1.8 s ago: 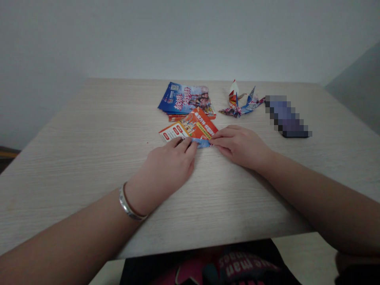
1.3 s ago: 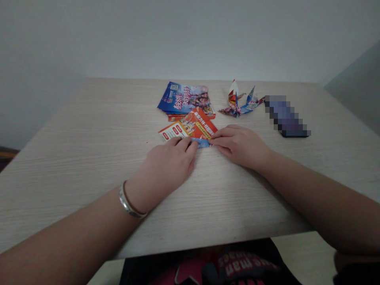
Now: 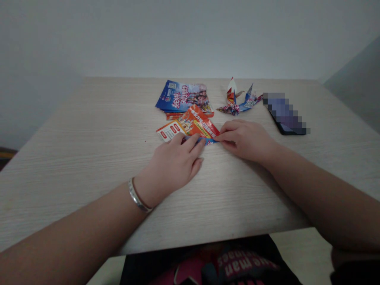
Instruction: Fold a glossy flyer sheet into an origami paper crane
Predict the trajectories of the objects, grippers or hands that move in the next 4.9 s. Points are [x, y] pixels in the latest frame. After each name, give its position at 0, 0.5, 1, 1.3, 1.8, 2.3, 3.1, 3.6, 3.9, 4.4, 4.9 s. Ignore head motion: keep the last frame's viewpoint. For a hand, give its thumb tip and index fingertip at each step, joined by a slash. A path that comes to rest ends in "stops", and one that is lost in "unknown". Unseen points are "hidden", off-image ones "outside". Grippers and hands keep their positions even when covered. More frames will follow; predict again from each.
left hand: [201, 158]/[203, 142] [203, 158]/[207, 144] [203, 158]/[206, 144] [203, 158]/[205, 144] [207, 161]/[212, 142] [207, 160]/[211, 143] [208, 160]/[211, 144] [207, 160]/[211, 143] [207, 160]/[212, 144] [208, 159]/[214, 143] [208, 160]/[208, 144]
right hand: [221, 141]/[216, 142] [225, 140]/[218, 141] [225, 140]/[220, 142] [225, 140]/[221, 142] [226, 140]/[222, 143] [231, 135]/[224, 136] [227, 142]/[220, 144] [234, 141]/[227, 144] [234, 136]/[227, 139] [228, 144]/[221, 145] [231, 142]/[224, 145]

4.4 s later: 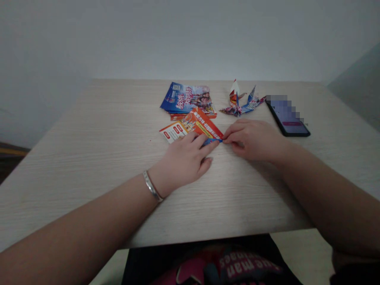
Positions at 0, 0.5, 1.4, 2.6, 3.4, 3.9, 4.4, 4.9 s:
left hand: [211, 158]/[217, 143] [211, 158]/[211, 144] [197, 154]/[190, 157] [200, 145]/[199, 143] [206, 144]/[200, 148] [200, 141]/[194, 145] [197, 137]/[193, 140] [209, 142]/[205, 143]
right hand: [231, 143]/[224, 145] [233, 142]/[227, 145] [235, 143]/[230, 145] [216, 145]/[212, 146] [218, 144]/[218, 146] [226, 141]/[226, 143] [226, 137]/[224, 137] [214, 142]/[215, 146]

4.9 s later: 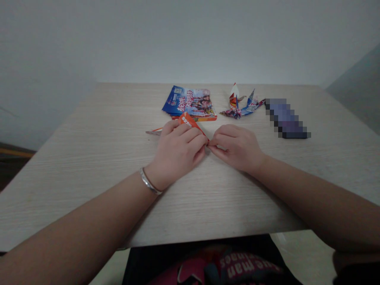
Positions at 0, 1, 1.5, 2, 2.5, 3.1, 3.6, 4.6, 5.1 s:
orange and blue glossy flyer sheet: [187, 127] [197, 133] [203, 132] [200, 136] [201, 138] [204, 139] [202, 142] [206, 145] [209, 136]
left hand: [204, 144]/[201, 146] [186, 146]/[185, 147] [179, 144]/[176, 146] [190, 149]/[191, 140] [187, 147]/[194, 138] [191, 149]/[189, 148] [189, 147]/[191, 126] [185, 150]/[191, 145] [189, 147]/[185, 147]
right hand: [210, 144]/[211, 148] [229, 144]/[231, 148] [236, 142]/[239, 143] [231, 141]/[226, 138] [218, 146]/[209, 139] [229, 142]/[222, 144] [226, 154]/[220, 141] [233, 142]/[228, 141] [236, 143]/[235, 143]

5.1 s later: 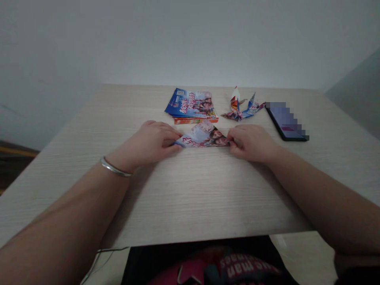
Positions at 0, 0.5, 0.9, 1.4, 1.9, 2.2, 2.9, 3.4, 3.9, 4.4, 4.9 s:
orange and blue glossy flyer sheet: [203, 136] [201, 139] [203, 139] [199, 134] [198, 142] [197, 137] [195, 137] [195, 139] [194, 138] [192, 136] [190, 134]
left hand: [182, 146]/[180, 147] [188, 144]/[186, 129] [174, 146]/[180, 138] [183, 142]/[190, 131] [186, 160]/[194, 157] [191, 160]/[192, 160] [188, 147]/[187, 144] [188, 148]/[182, 154] [187, 148]/[188, 145] [184, 156]/[192, 148] [181, 152]/[190, 146]
right hand: [230, 143]/[229, 143] [213, 144]/[213, 128] [227, 149]/[219, 137] [221, 143]/[222, 143] [215, 159]/[218, 154] [215, 154]/[218, 155] [210, 151]/[205, 148] [210, 158]/[207, 153] [209, 153]/[204, 152] [208, 151]/[208, 150] [209, 145]/[207, 145]

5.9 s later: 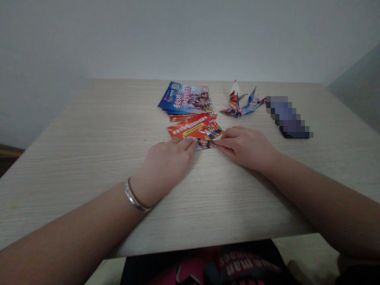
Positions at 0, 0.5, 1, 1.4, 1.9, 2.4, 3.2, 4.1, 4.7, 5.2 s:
left hand: [186, 153]/[195, 144] [185, 153]/[194, 144] [192, 155]/[198, 142] [194, 154]/[198, 143] [203, 163]/[201, 141] [203, 163]/[202, 140] [202, 162]/[202, 142] stops
right hand: [218, 146]/[216, 147] [218, 146]/[216, 146] [220, 146]/[213, 146] [220, 145]/[214, 146] [219, 145]/[212, 145] [219, 145]/[211, 146] [224, 144]/[219, 146] [229, 145]/[220, 148] [229, 146]/[222, 147] [222, 148]/[217, 147]

